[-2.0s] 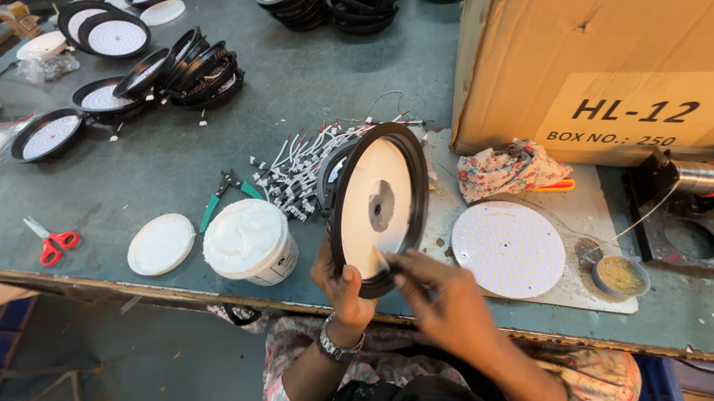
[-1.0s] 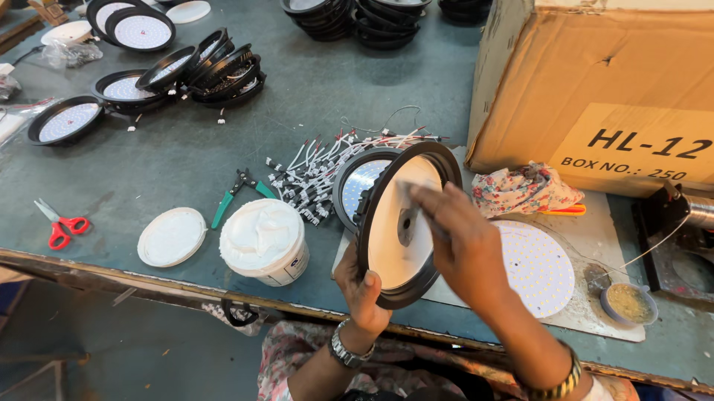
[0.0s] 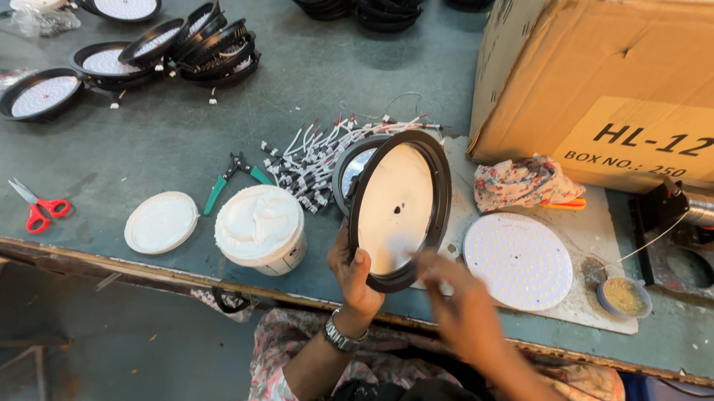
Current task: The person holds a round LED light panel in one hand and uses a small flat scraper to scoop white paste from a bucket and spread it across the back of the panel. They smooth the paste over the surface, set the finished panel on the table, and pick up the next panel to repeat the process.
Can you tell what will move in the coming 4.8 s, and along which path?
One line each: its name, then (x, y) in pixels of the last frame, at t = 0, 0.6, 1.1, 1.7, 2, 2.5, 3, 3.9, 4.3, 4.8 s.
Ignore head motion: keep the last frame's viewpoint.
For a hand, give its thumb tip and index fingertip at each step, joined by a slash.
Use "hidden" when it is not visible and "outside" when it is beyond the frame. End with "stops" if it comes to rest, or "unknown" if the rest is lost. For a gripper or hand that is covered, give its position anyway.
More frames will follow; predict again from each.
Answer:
small flat metal scraper: (406, 250) (386, 265) (449, 260) (453, 215) (420, 256) (434, 215) (451, 240) (407, 271) (550, 257) (605, 290)
round black light housing: (398, 209) (406, 217) (417, 232) (412, 227) (403, 217) (412, 230) (414, 230) (397, 224) (390, 234) (400, 249)
left hand: (360, 254)/(367, 206) (353, 260)/(376, 216) (349, 237)/(381, 216) (339, 252)/(369, 217) (342, 245)/(366, 211) (347, 248)/(373, 214) (352, 246)/(379, 219) (356, 252)/(374, 219) (330, 230)/(357, 216) (350, 224)/(348, 213)
right hand: (426, 273)/(419, 258) (401, 276)/(375, 237) (495, 290)/(447, 271) (473, 246)/(452, 215) (439, 282)/(419, 253) (457, 246)/(430, 223) (462, 256)/(445, 225) (420, 283)/(404, 259) (541, 262)/(550, 240) (598, 292)/(599, 273)

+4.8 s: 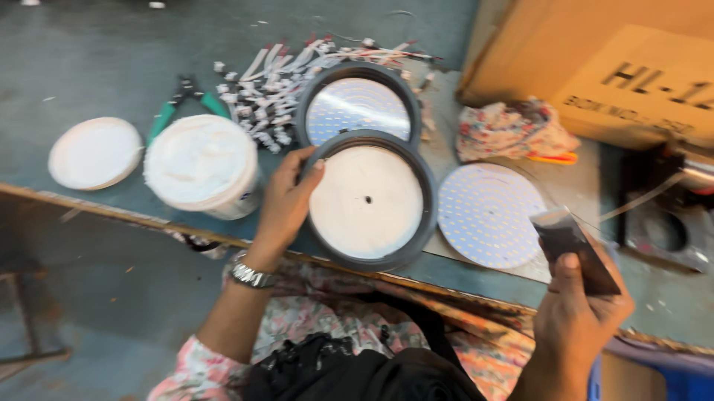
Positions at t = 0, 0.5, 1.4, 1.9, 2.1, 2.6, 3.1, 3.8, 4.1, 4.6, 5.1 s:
small flat metal scraper: (575, 252) (678, 292) (672, 287) (463, 203) (448, 237) (420, 307) (418, 262) (430, 204) (432, 246) (439, 276) (430, 228)
round white LED board: (491, 214) (494, 217) (476, 177) (420, 228) (420, 223) (412, 207) (408, 207) (393, 224) (392, 214) (388, 201) (396, 218)
left hand: (321, 168)/(320, 156) (505, 274)/(560, 202) (497, 199)/(516, 154) (393, 266)/(433, 134) (392, 263)/(433, 131) (377, 242)/(410, 119) (370, 248)/(402, 117) (355, 242)/(396, 113) (357, 243)/(384, 107) (397, 289)/(331, 147) (345, 295)/(361, 112)
right hand: (568, 253)/(573, 235) (664, 295)/(676, 283) (674, 297)/(674, 270) (452, 214)/(445, 178) (440, 241)/(427, 206) (423, 301)/(410, 274) (422, 266)/(404, 234) (438, 213)/(414, 186) (435, 255)/(415, 222) (443, 282)/(423, 253) (447, 242)/(409, 209)

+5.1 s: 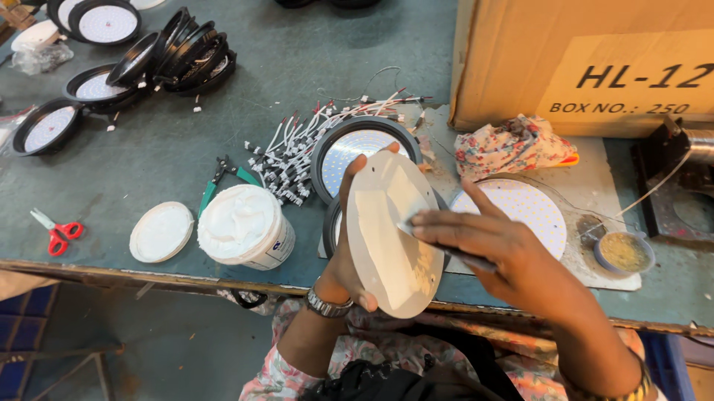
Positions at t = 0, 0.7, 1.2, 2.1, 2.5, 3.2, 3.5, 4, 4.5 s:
small flat metal scraper: (444, 244) (453, 300) (626, 255) (622, 252) (654, 261) (675, 264) (645, 257) (556, 302) (534, 311)
round black light housing: (385, 232) (385, 232) (385, 232) (387, 227) (389, 228) (373, 158) (378, 155) (377, 169) (343, 176)
round white LED board: (395, 234) (365, 215) (401, 229) (399, 234) (400, 232) (382, 157) (382, 157) (373, 173) (343, 180)
round black housing with LED board: (364, 162) (364, 162) (364, 162) (364, 162) (364, 162) (370, 161) (372, 160) (375, 160) (339, 166)
left hand: (371, 316)/(360, 155) (405, 298)/(319, 181) (419, 296)/(454, 202) (427, 323)/(426, 252) (399, 303)/(407, 266) (412, 222)/(388, 174) (354, 190)/(328, 190) (336, 191)/(343, 183) (300, 179)/(309, 179)
right hand: (465, 255)/(419, 230) (456, 309)/(426, 279) (613, 261)/(624, 234) (613, 256)/(614, 237) (645, 263)/(641, 239) (672, 273)/(659, 249) (639, 266)/(631, 242) (555, 309)/(547, 282) (535, 313)/(526, 287)

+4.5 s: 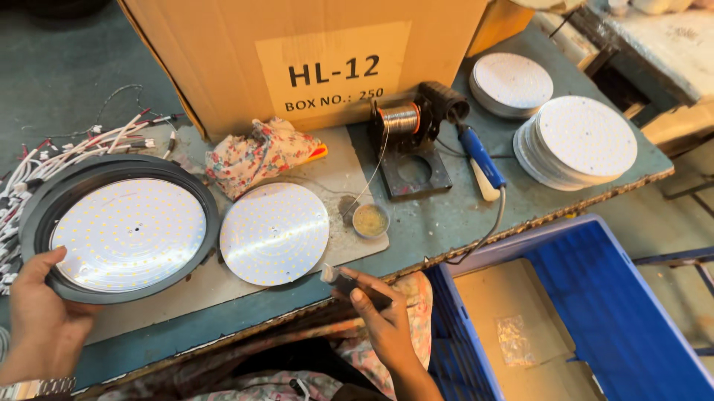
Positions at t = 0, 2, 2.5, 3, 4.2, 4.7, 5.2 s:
small flat metal scraper: (355, 288) hidden hidden hidden (424, 224) (432, 213) (448, 197)
round black light housing: (123, 228) (140, 46) stops
round white LED board: (129, 233) (139, 49) stops
round black housing with LED board: (116, 217) (104, 46) stops
stack of black light housings: hidden (95, 15) (83, 31) hidden hidden hidden hidden
left hand: (59, 252)/(81, 246) (114, 40)/(97, 36) (75, 76)/(58, 69) (81, 131)/(51, 118) unknown

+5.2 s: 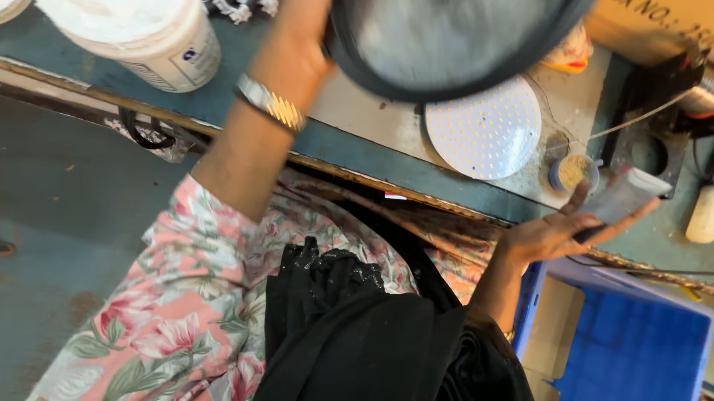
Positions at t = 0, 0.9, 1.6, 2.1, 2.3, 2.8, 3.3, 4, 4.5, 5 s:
small flat metal scraper: (620, 204) outside outside (209, 3) (211, 6) outside outside (368, 77) (381, 92) (406, 94)
round black light housing: (455, 28) (449, 99) (429, 101) (429, 105) (428, 104) (425, 105) (383, 76) (367, 88) (361, 90) (364, 85)
left hand: outside (407, 63)/(443, 72) (390, 84)/(418, 67) (392, 84)/(414, 67) (391, 84)/(413, 67) (388, 90)/(407, 73) (328, 62)/(367, 52) (312, 70)/(349, 62) (304, 73)/(338, 67) (308, 67)/(340, 61)
right hand: (601, 223)/(644, 208) outside outside (211, 11)/(205, 11) (211, 23)/(217, 16) (209, 5)/outside outside (399, 98)/(362, 78) (403, 103)/(370, 94) (405, 108)/(397, 93)

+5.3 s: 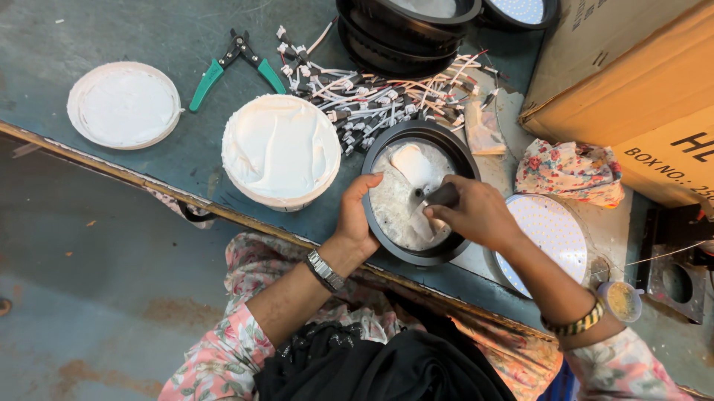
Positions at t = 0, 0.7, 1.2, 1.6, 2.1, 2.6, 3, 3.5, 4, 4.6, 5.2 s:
small flat metal scraper: (442, 200) (486, 151) (336, 97) (348, 130) (342, 106) (463, 122) (414, 209) (417, 219) (461, 208) (413, 197) (416, 174)
round black light housing: (419, 193) (445, 188) (446, 190) (447, 189) (443, 185) (431, 191) (425, 192) (419, 195) (428, 192) (432, 190) (420, 195)
left hand: (374, 174)/(400, 170) (407, 171)/(432, 167) (409, 170)/(427, 164) (411, 168)/(428, 163) (405, 166)/(420, 161) (381, 164)/(409, 158) (368, 166)/(404, 163) (365, 165)/(398, 165) (379, 175)/(393, 155) (398, 152)/(414, 139) (380, 159)/(397, 144)
right hand: (430, 213)/(443, 203) (481, 169)/(471, 148) (364, 96)/(339, 87) (351, 132)/(359, 127) (352, 118)/(340, 109) (468, 127)/(454, 114) (431, 214)/(404, 198) (458, 235)/(412, 227) (460, 221)/(446, 198) (426, 213)/(407, 189) (425, 188)/(412, 161)

